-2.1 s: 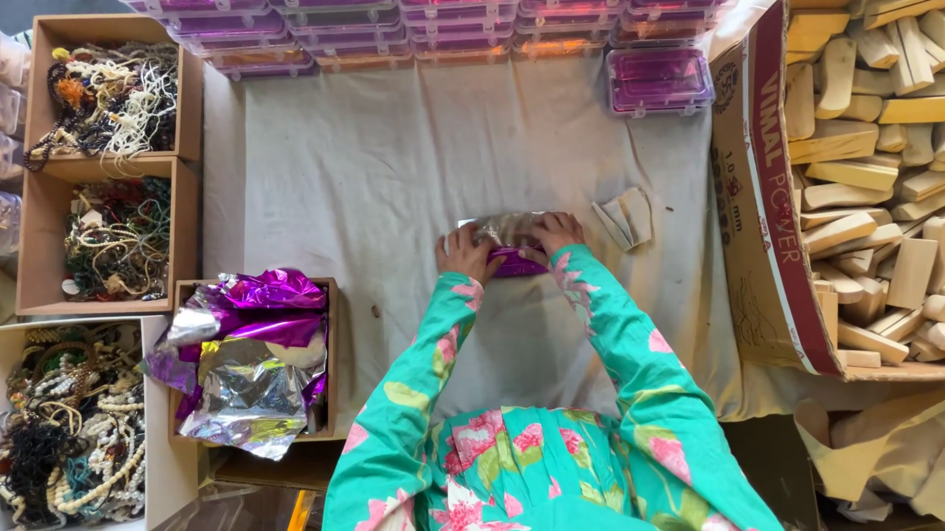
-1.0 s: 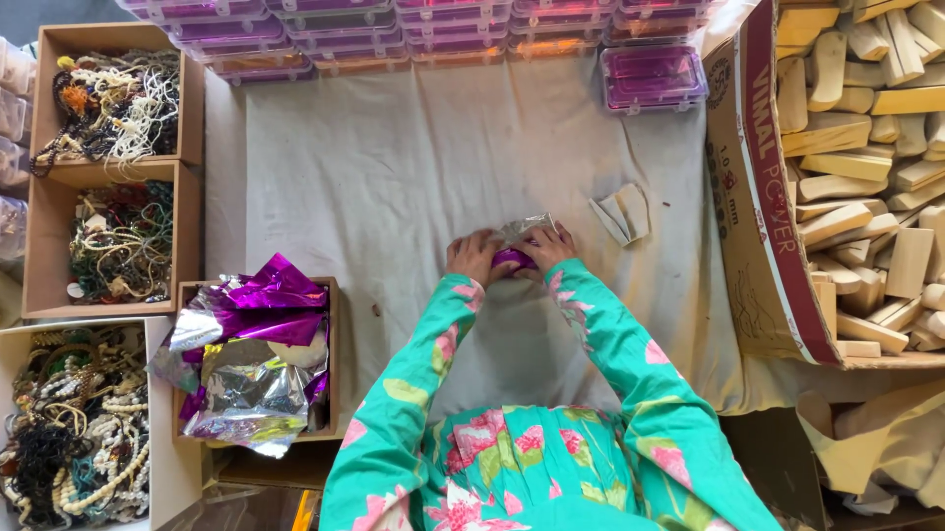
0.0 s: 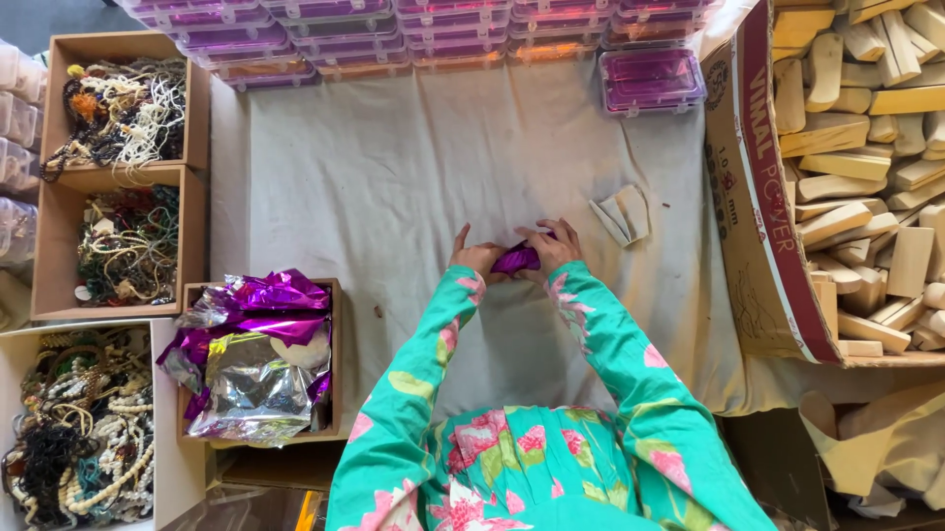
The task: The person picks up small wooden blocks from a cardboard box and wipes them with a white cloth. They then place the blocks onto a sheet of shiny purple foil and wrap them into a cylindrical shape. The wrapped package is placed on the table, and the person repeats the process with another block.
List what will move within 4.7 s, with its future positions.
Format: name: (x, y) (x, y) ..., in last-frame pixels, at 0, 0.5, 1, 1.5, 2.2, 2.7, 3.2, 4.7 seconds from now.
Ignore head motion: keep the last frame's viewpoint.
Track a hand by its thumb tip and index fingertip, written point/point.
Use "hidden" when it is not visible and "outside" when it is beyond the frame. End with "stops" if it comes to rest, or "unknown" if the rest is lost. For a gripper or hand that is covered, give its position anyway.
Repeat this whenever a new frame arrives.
shiny purple foil sheet: (515, 260) (517, 258) (522, 259) (440, 218) (383, 212) (372, 210) stops
small white cloth: (622, 215) (622, 215) (622, 215) (622, 215) (622, 215) (622, 215) (612, 202) (503, 286)
left hand: (506, 282)/(505, 257) (509, 280)/(503, 249) (507, 273)/(506, 251) (430, 249)/(423, 239) (369, 225)/(357, 217) (592, 443)/(607, 416) (512, 293)/(525, 299) (501, 292)/(491, 280)
right hand: (520, 277)/(517, 232) (535, 271)/(533, 248) (531, 268)/(532, 249) (554, 279)/(555, 253) (557, 274)/(559, 248) (558, 275)/(561, 248) (581, 238)/(592, 210) (831, 237)/(863, 234)

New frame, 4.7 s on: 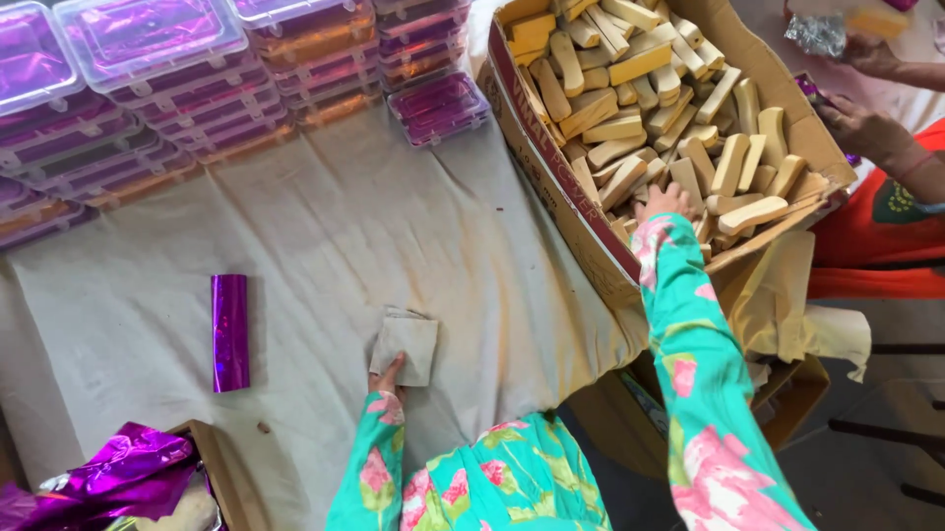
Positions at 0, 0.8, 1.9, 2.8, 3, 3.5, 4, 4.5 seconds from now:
small grooved wooden block: hidden hidden hidden hidden hidden hidden (639, 226) (350, 318)
small grooved wooden block: hidden hidden hidden (694, 220) (645, 217) (655, 185) (640, 243) (375, 315)
left hand: (402, 356)/(390, 347) (401, 361)/(391, 352) (401, 362)/(390, 352) (402, 362)/(391, 353) (403, 362)/(392, 351) (405, 361)/(394, 352) (408, 365)/(397, 365) (407, 359)/(404, 358)
right hand: (635, 205)/(655, 195) (636, 202)/(646, 190) (631, 232)/(669, 215) (724, 186)/(710, 193) (629, 210)/(642, 206) (635, 179)/(661, 166) (613, 234)/(621, 218) (352, 337)/(329, 277)

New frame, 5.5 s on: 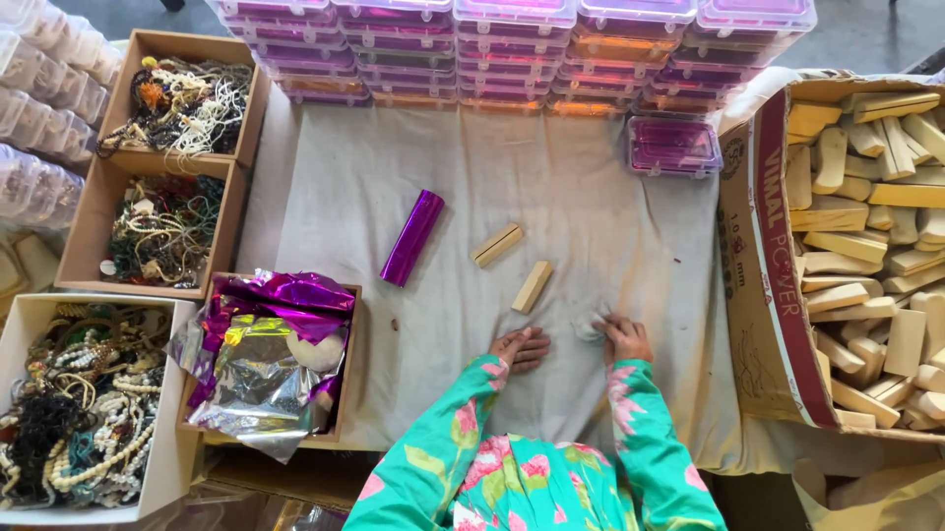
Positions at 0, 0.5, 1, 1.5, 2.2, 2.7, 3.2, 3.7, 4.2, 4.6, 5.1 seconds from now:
small white cloth: (594, 327) (594, 326) (595, 327) (537, 303) (556, 279) (539, 306) (532, 308) (554, 284) (559, 294) (529, 314) (533, 311)
small grooved wooden block: (532, 286) (531, 289) (543, 293) (550, 292) (539, 299) (553, 301) (546, 296) stops
left hand: (527, 330)/(539, 330) (522, 317)/(515, 290) (521, 294)/(534, 303) (515, 301)/(528, 310) (516, 303)/(528, 311) (515, 304)/(527, 309) (513, 305)/(525, 306) (517, 299)/(530, 306) (519, 300)/(533, 308) (516, 305)/(525, 309) (516, 303)/(523, 312)
right hand: (609, 333)/(596, 319) (589, 336)/(593, 327) (602, 333)/(592, 314) (552, 314)/(531, 297) (561, 298)/(547, 284) (551, 319)/(531, 301) (542, 329)/(523, 307) (565, 298)/(551, 277) (559, 288)/(553, 276) (537, 325)/(526, 309) (543, 327)/(530, 308)

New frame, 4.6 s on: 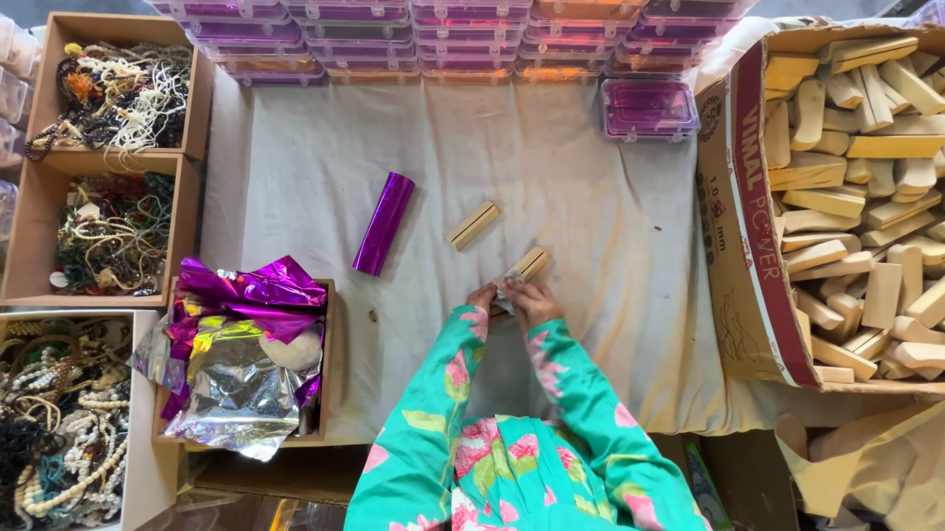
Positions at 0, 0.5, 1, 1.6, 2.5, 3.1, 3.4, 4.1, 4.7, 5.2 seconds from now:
small white cloth: (508, 289) (512, 286) (527, 279) (522, 282) (529, 268) (507, 287) (535, 261) (534, 260) (531, 256) (514, 275)
right hand: (517, 300)/(504, 285) (523, 301)/(508, 284) (535, 292)/(517, 274) (531, 297)/(513, 280) (537, 279)/(520, 264) (523, 290)/(502, 276) (542, 261)/(525, 244) (542, 266)/(526, 249) (537, 255)/(520, 239) (533, 284)/(513, 266)

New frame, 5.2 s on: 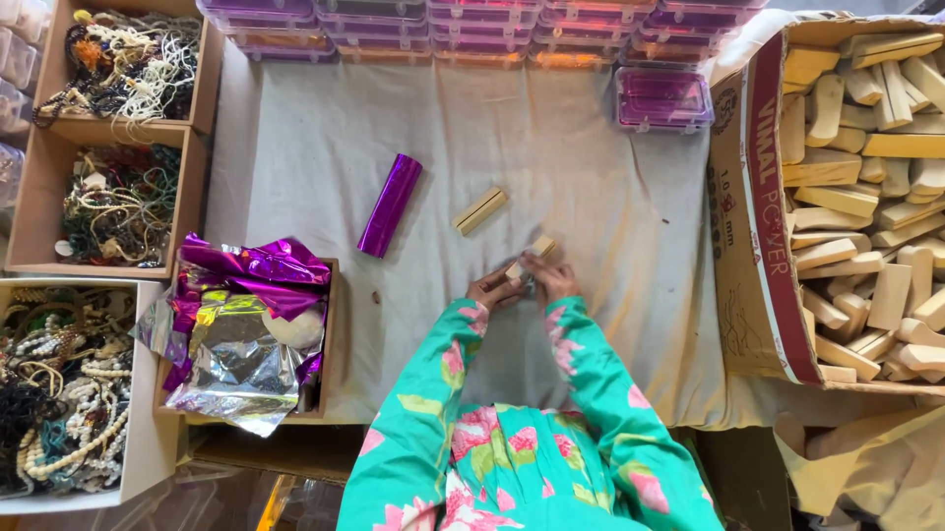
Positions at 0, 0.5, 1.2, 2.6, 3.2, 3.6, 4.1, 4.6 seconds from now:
small white cloth: (523, 268) (520, 273) (543, 246) (551, 257) (528, 267) (516, 273) (519, 270) (534, 261)
left hand: (515, 283)/(518, 265) (511, 279)/(517, 268) (517, 286)/(518, 267) (514, 276)/(510, 258) (503, 266)/(509, 271) (511, 280)/(510, 273) stops
right hand: (541, 278)/(522, 260) (540, 287)/(522, 268) (558, 268)/(536, 247) (558, 271)/(540, 247) (544, 282)/(525, 261) (530, 286)/(515, 266) (539, 288)/(520, 266) (553, 280)/(538, 256)

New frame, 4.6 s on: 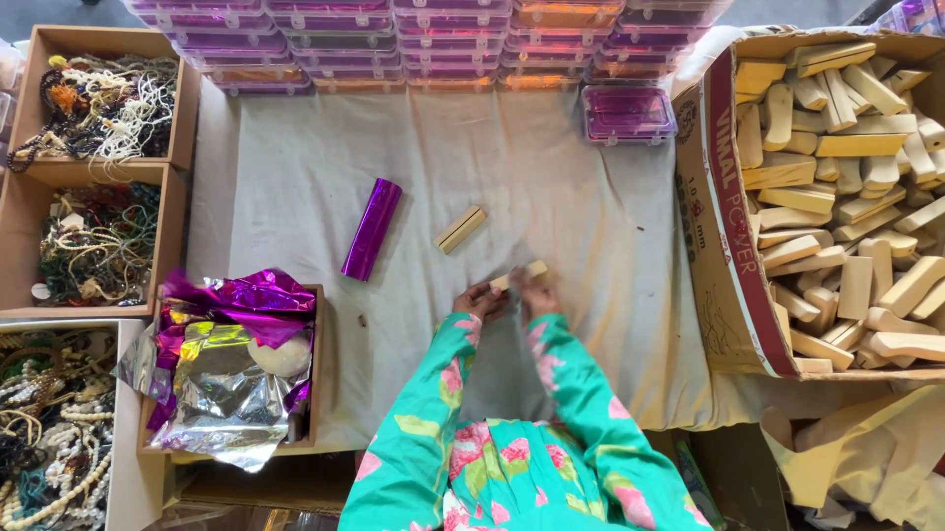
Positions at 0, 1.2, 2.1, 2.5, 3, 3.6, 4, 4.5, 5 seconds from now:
right hand: (537, 294)/(520, 270) (528, 297)/(515, 268) (527, 276)/(507, 258) (534, 294)/(513, 272) (529, 300)/(505, 276) (530, 294)/(509, 272) (532, 297)/(512, 271) (537, 288)/(521, 263) (533, 284)/(516, 259)

